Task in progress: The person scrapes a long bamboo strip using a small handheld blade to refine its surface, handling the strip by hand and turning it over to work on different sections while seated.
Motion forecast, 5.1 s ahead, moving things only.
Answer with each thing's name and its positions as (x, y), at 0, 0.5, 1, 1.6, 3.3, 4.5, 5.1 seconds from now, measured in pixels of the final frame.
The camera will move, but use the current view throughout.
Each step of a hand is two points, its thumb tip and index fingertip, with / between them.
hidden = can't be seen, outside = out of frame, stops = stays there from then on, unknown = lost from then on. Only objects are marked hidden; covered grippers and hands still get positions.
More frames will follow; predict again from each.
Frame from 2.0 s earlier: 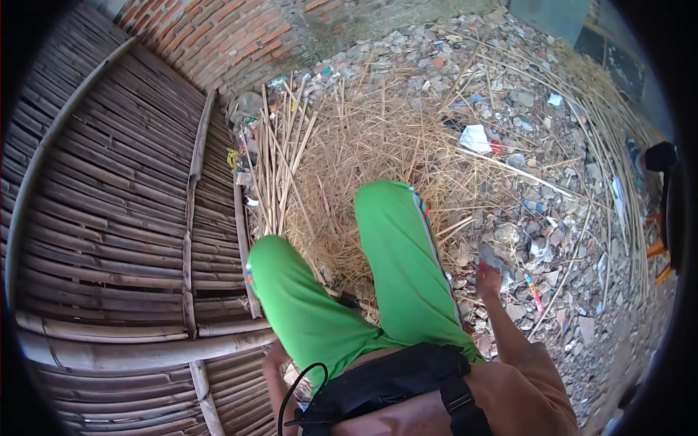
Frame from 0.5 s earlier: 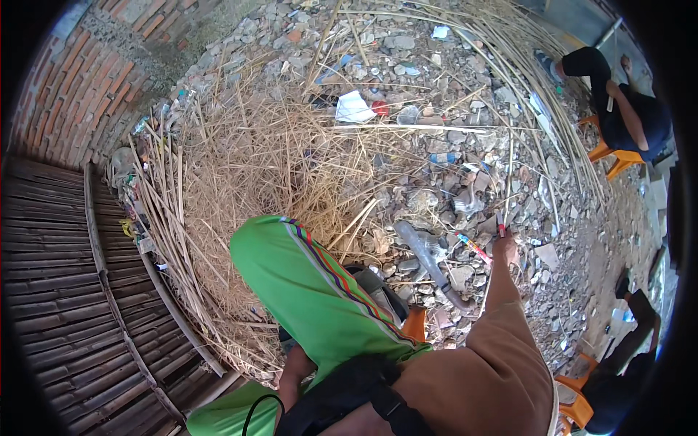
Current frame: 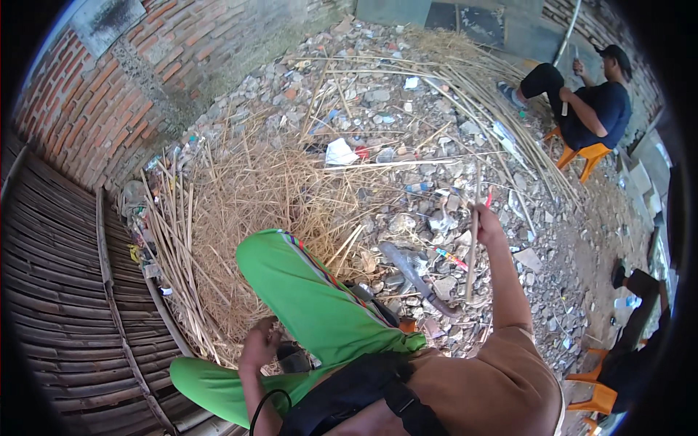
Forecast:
long bamboo strip: (474, 229) (272, 190) (269, 238) (290, 233) (282, 228) (273, 241) (272, 223)
red utility knife: (487, 203) (304, 156) (298, 222) (314, 240) (289, 231) stops
left hand: (280, 333)/(279, 321) (203, 277)/(235, 263) (301, 287)/(304, 276) (306, 270)/(315, 267) (297, 281)/(303, 277) (304, 278)/(307, 277) (296, 276)/(302, 271)
right hand: (475, 205)/(471, 210) (290, 142)/(291, 152) (287, 224)/(291, 229) (303, 250)/(314, 250) (290, 247)/(297, 238) (293, 243)/(291, 229) (291, 242)/(287, 231)

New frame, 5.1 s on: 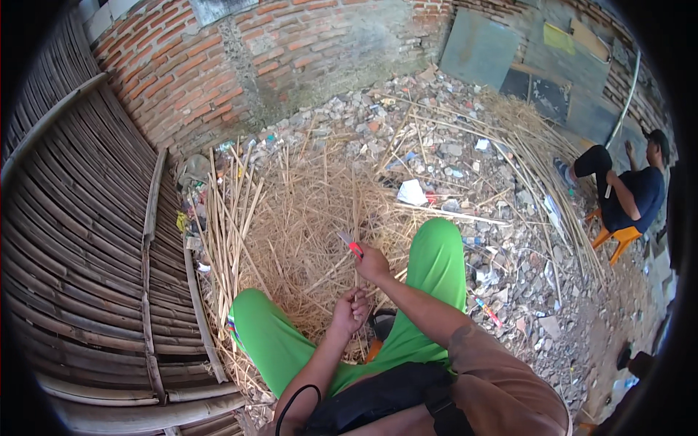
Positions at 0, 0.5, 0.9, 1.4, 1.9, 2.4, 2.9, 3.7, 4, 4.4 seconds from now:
right hand: (358, 258)/(356, 247) (357, 263)/(357, 259) (359, 262)/(357, 254) (358, 261)/(355, 253) (359, 260)/(357, 253) (359, 260)/(356, 252) (355, 261)/(353, 256) stops

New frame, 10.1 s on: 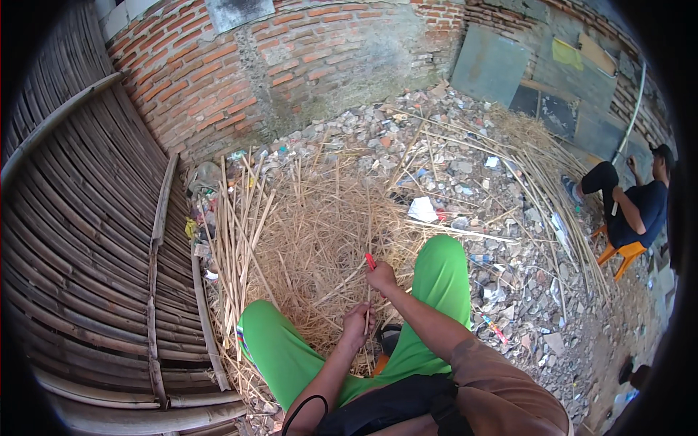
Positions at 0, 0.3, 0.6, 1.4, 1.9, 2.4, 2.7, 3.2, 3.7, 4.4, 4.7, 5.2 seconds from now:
long bamboo strip: (369, 259) (370, 259) (372, 255) (371, 252) (366, 237) (369, 218) (369, 222) (372, 238) (371, 238) (248, 252) (322, 310) (299, 310)
red utility knife: (371, 262) (374, 265) (377, 261) (368, 268) (385, 259) (383, 256) (384, 255) (388, 253) (388, 252) (363, 265) (357, 270) (364, 262)
left hand: (368, 305)/(374, 304) (368, 306)/(376, 305) (368, 305)/(375, 305) (371, 307)/(377, 305) (372, 311)/(378, 314) (374, 309)/(375, 309) (371, 308)/(374, 308) (368, 305)/(376, 303) (369, 303)/(379, 303) (293, 278)/(317, 274) (299, 312)/(317, 307) (304, 300)/(305, 298)
right hand: (369, 269)/(373, 272) (366, 269)/(369, 275) (371, 267)/(373, 265) (369, 275)/(369, 270) (375, 256)/(374, 257) (372, 255)/(371, 255) (373, 253)/(371, 252) (374, 250)/(372, 248) (374, 249)/(372, 248) (361, 268)/(354, 257) (360, 271)/(349, 261) (362, 268)/(364, 262)

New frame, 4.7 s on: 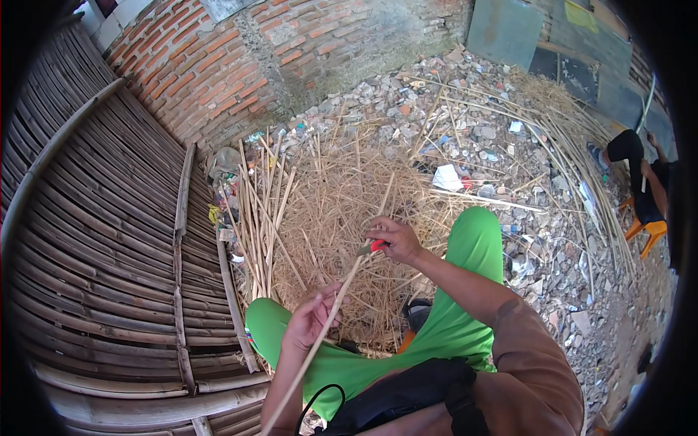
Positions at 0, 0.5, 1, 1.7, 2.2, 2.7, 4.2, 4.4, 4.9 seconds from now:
long bamboo strip: (344, 289) (322, 289) (338, 279) (348, 278) (349, 281) (354, 278) (353, 308) (335, 309) (335, 299)
red utility knife: (377, 245) (386, 236) (376, 248) (371, 258) (374, 254) (380, 246) (422, 206) (402, 213) (358, 271)
left hand: (318, 292)/(337, 286) (325, 279)/(327, 276) (338, 277)/(340, 270) (348, 275)/(351, 270) (349, 276)/(353, 271) (351, 280)/(355, 277) (342, 336)/(349, 336) (328, 323)/(336, 321) (329, 303)/(336, 300)
right hand: (380, 246)/(368, 237) (384, 242)/(385, 236) (375, 252)/(372, 243) (367, 261)/(368, 256) (368, 259)/(371, 255) (373, 254)/(376, 251) (419, 206)/(424, 210) (397, 214)/(401, 215) (357, 275)/(358, 270)

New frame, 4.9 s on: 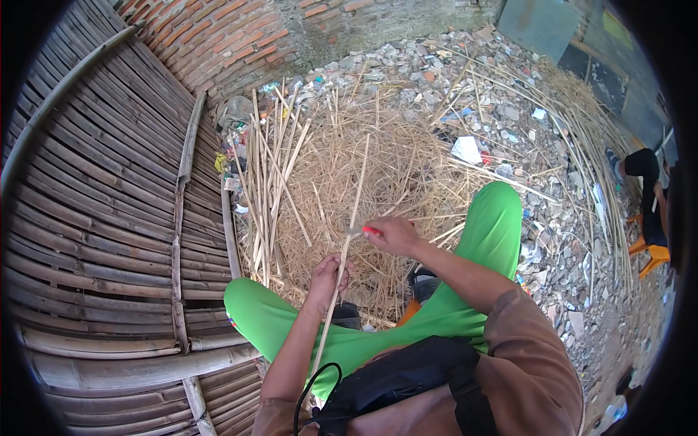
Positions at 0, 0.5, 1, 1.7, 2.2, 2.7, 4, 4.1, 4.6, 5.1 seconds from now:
long bamboo strip: (344, 257) (355, 257) (345, 236) (384, 248) (391, 245) stops
red utility knife: (371, 230) (404, 191) (390, 197) (402, 209) (413, 198) (425, 193) (416, 192) stops
left hand: (337, 260)/(345, 259) (343, 271)/(355, 268) (347, 243)/(348, 243) (384, 248)/(384, 235) (381, 254)/(383, 249) (386, 262)/(391, 258) (368, 236)/(367, 217) (369, 237)/(366, 217) (376, 277)/(381, 263) (374, 273)/(378, 258)
right hand: (369, 234)/(370, 228) (400, 191)/(404, 194) (385, 199)/(387, 197) (391, 212)/(395, 216) (405, 202)/(406, 206) (415, 199)/(417, 198) unknown

